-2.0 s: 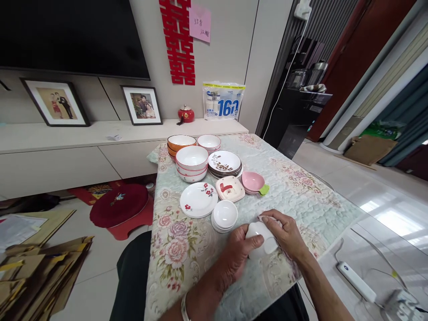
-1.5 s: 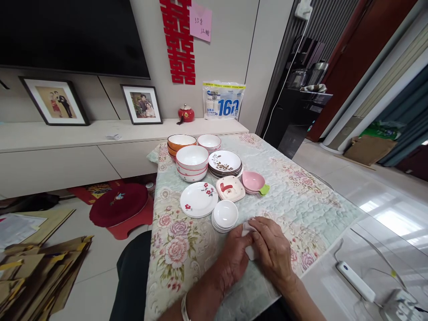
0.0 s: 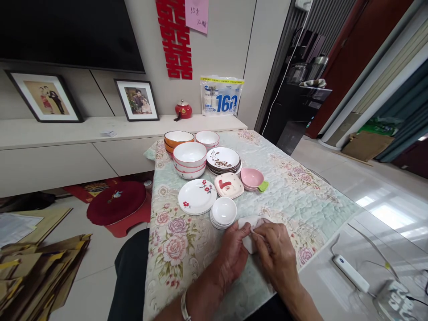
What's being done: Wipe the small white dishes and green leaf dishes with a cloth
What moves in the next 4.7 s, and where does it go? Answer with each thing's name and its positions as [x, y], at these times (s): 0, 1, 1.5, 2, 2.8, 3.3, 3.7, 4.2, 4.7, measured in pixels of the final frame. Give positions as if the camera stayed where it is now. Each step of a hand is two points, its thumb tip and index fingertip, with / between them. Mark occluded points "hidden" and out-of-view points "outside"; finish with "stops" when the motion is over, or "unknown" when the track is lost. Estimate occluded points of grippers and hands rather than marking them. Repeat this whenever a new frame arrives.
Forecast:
green and white leaf dish: [249, 236] [263, 231] [261, 234] [258, 235] [267, 239] [255, 242] [267, 237] [257, 229] [261, 230]
pale pink cloth: [261, 223] [270, 213] [265, 214] [260, 218] [274, 216] [264, 222] [275, 216] [272, 236] [275, 218]
left hand: [256, 222]/[256, 220] [271, 242]/[265, 231] [269, 239]/[268, 230] [276, 246]/[275, 239] [270, 242]/[270, 231] [265, 234]/[265, 228] [270, 242]/[267, 235] [266, 234]/[261, 226] [270, 239]/[266, 223]
right hand: [260, 233]/[257, 234] [271, 212]/[268, 213] [267, 213]/[263, 214] [266, 214]/[262, 219] [273, 206]/[269, 210] [267, 224]/[262, 216] [273, 202]/[269, 206] [273, 224]/[268, 215] [270, 215]/[265, 212]

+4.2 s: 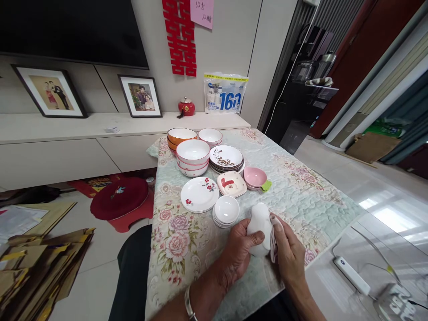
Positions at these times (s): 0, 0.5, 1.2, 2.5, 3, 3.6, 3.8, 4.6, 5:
green and white leaf dish: [260, 228] [265, 230] [265, 232] [252, 232] [255, 230] [272, 225] [270, 224] [263, 228] [263, 241]
pale pink cloth: [275, 236] [279, 218] [269, 214] [257, 218] [266, 222] [289, 234] [287, 233] [269, 228] [262, 225]
left hand: [270, 234]/[265, 226] [274, 239]/[270, 223] [274, 242]/[266, 237] [263, 224]/[260, 222] [261, 224]/[259, 221] [274, 248]/[279, 236] [270, 250]/[280, 237] [267, 252]/[264, 216] [267, 255]/[265, 215]
right hand: [277, 225]/[271, 215] [274, 215]/[268, 212] [272, 211]/[267, 216] [262, 218]/[256, 211] [268, 224]/[265, 220] [287, 209]/[276, 212] [277, 215]/[272, 213] unknown

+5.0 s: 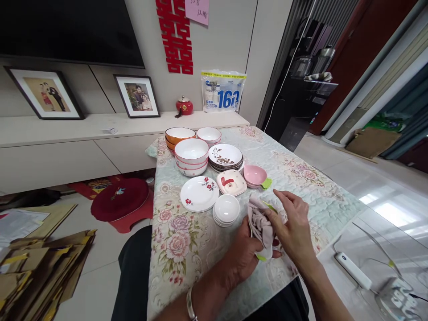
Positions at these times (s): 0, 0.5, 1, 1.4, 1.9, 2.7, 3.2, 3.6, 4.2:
green and white leaf dish: [263, 239] [261, 224] [263, 222] [258, 231] [256, 226] [256, 226] [261, 221] [263, 221] [261, 216]
pale pink cloth: [262, 223] [254, 226] [266, 236] [260, 211] [256, 217] [257, 198] [263, 231] [286, 213] [284, 249]
left hand: [268, 253]/[266, 213] [272, 256]/[264, 212] [263, 256]/[263, 206] [265, 256]/[263, 208] [265, 255]/[259, 204] [264, 256]/[261, 210] [266, 257]/[257, 206] [264, 251]/[260, 208] [266, 235]/[266, 215]
right hand: [270, 206]/[272, 192] [257, 225]/[249, 215] [274, 243]/[253, 230] [263, 213]/[254, 206] [262, 225]/[251, 221] [264, 208]/[254, 201] [272, 235]/[257, 230] [293, 212]/[291, 202] [285, 218]/[277, 223]

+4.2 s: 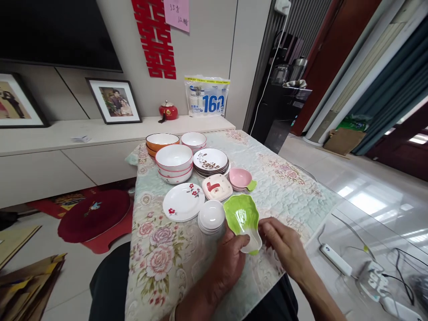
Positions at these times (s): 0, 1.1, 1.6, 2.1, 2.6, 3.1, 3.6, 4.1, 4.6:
green and white leaf dish: [243, 222] [313, 186] stops
pale pink cloth: [271, 251] [253, 223] [253, 223] [253, 223] [253, 223] [253, 223] [253, 223] [244, 217] [209, 254]
small white dish: [212, 215] [212, 215] [212, 215] [212, 215] [212, 215] [214, 215] [208, 249] [200, 257] [197, 261]
left hand: [252, 239]/[252, 219] [261, 241]/[248, 214] [260, 242]/[249, 215] [259, 241]/[257, 224] [212, 222]/[216, 209] [201, 237]/[197, 225] [190, 240]/[200, 234] [186, 248]/[198, 235] [195, 257]/[201, 238]
right hand: [270, 220]/[264, 226] [318, 190]/[321, 197] [315, 187]/[319, 194] unknown

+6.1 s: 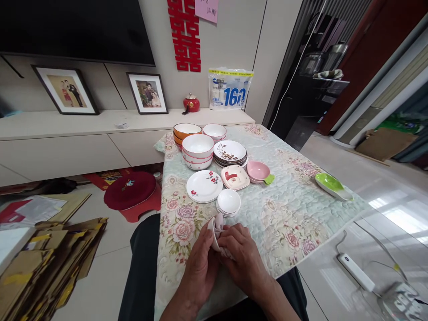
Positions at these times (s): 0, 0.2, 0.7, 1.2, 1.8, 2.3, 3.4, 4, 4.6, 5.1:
pale pink cloth: [221, 234] [222, 233] [221, 235] [221, 255] [226, 263] [220, 253] [211, 245] [216, 213] [219, 239] [222, 238]
small white dish: [215, 234] [217, 233] [215, 232] [216, 232] [218, 235] [212, 229] [206, 225] stops
left hand: [212, 230]/[218, 217] [215, 231]/[221, 218] [214, 230]/[219, 220] [217, 232]/[220, 218] [219, 234]/[221, 218] [210, 228]/[213, 213] [201, 225]/[212, 217] [201, 224]/[209, 216] stops
right hand: [220, 250]/[215, 250] [224, 249]/[221, 250] [222, 248]/[218, 246] [226, 256]/[217, 236] [225, 241]/[217, 238] [218, 231]/[211, 229] [210, 235]/[201, 237] [210, 229]/[204, 231] [227, 197]/[232, 199] [229, 199]/[230, 197]

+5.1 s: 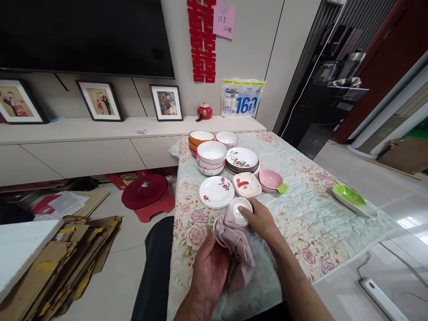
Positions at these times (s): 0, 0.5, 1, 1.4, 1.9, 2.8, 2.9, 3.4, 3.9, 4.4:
pale pink cloth: [237, 246] [238, 246] [243, 239] [249, 229] [248, 229] [240, 227] [240, 228] [242, 231] [241, 233] [244, 237]
small white dish: [221, 231] [223, 230] [229, 224] [238, 213] [238, 214] [235, 211] [235, 211] [240, 213] [238, 213] [244, 215]
stack of small white dishes: [240, 211] [255, 207] [268, 203] stops
left hand: [215, 228]/[221, 221] [217, 228]/[223, 221] [223, 216]/[233, 213] [233, 206]/[241, 206] [235, 206]/[245, 205] [232, 204]/[239, 202] [234, 206]/[239, 201] [243, 212]/[243, 203] [241, 214]/[242, 203] [245, 217]/[243, 201]

